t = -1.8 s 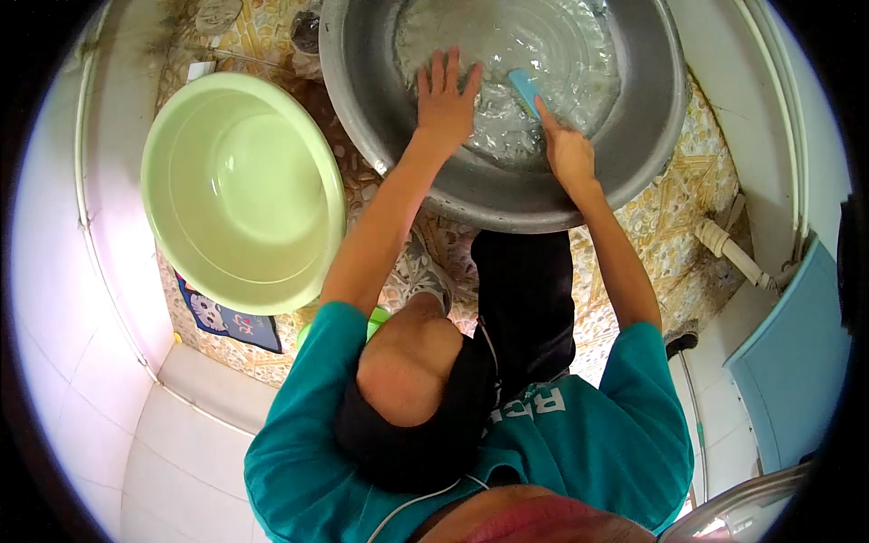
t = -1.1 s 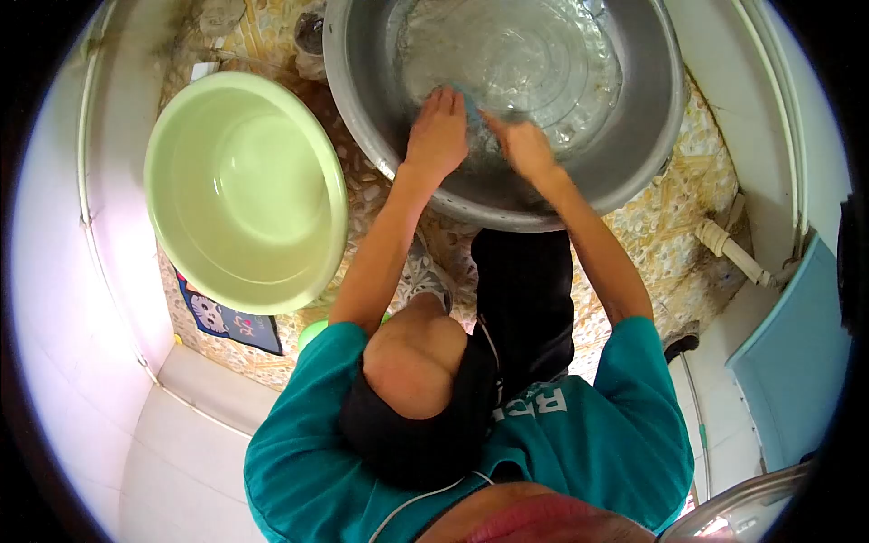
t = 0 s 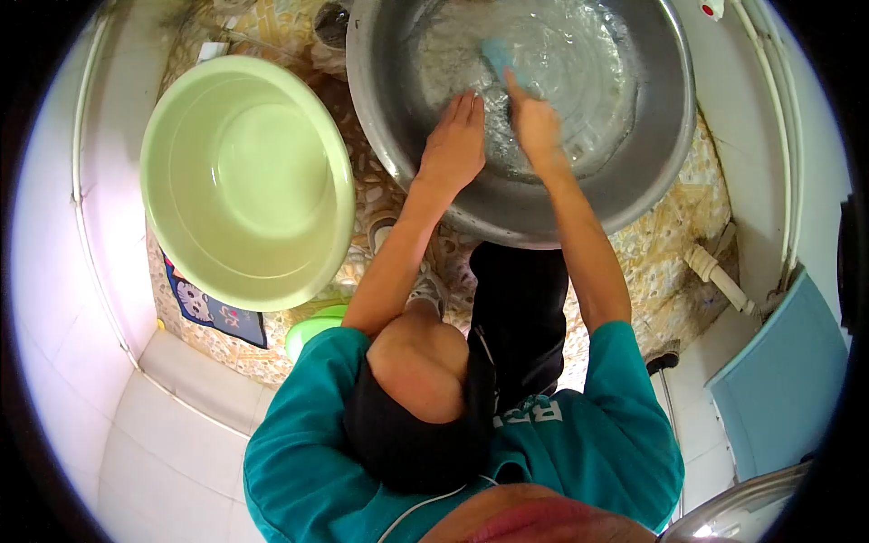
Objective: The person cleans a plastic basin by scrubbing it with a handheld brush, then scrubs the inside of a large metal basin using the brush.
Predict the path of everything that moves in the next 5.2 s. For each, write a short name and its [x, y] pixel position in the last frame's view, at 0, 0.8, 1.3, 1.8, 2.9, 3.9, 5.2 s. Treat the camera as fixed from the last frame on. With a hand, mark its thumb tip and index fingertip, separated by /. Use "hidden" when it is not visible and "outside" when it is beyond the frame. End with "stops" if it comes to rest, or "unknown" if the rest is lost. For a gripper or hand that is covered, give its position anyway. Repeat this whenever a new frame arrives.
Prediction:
blue scrub brush: [501, 64] [549, 115] [557, 74] [551, 50] [500, 41] [564, 127] [609, 99]
left hand: [473, 130]/[475, 100] [474, 131]/[475, 105] [471, 125]/[469, 94] [474, 123]/[473, 94] [470, 124]/[480, 89] [469, 124]/[476, 92] [479, 109]/[477, 85]
right hand: [521, 111]/[503, 71] [562, 154]/[554, 116] [565, 120]/[562, 78] [551, 96]/[549, 56] [512, 80]/[507, 39] [555, 165]/[564, 124] [600, 132]/[612, 101]

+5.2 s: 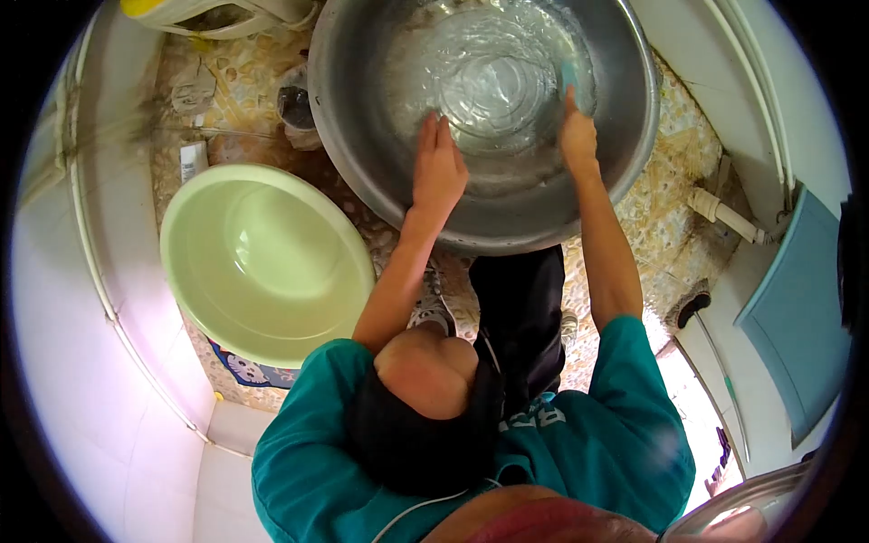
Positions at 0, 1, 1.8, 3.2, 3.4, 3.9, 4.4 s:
large metal basin: [485, 90] [485, 90] [485, 90] [521, 127] [559, 149] [610, 180] [615, 256]
blue scrub brush: [570, 84] [539, 126] [529, 123] [606, 212] [640, 229] [673, 263] [661, 296]
left hand: [452, 143]/[443, 120] [455, 143]/[448, 122] [456, 147]/[448, 122] [441, 233]/[412, 227] [552, 278]/[518, 261] [730, 309]/[698, 307] [770, 439]/[739, 459]
right hand: [571, 119]/[574, 85] [537, 164]/[538, 126] [527, 155]/[534, 123] [610, 235]/[621, 219] [631, 253]/[640, 242] [657, 278]/[661, 274] [647, 315]/[647, 321]

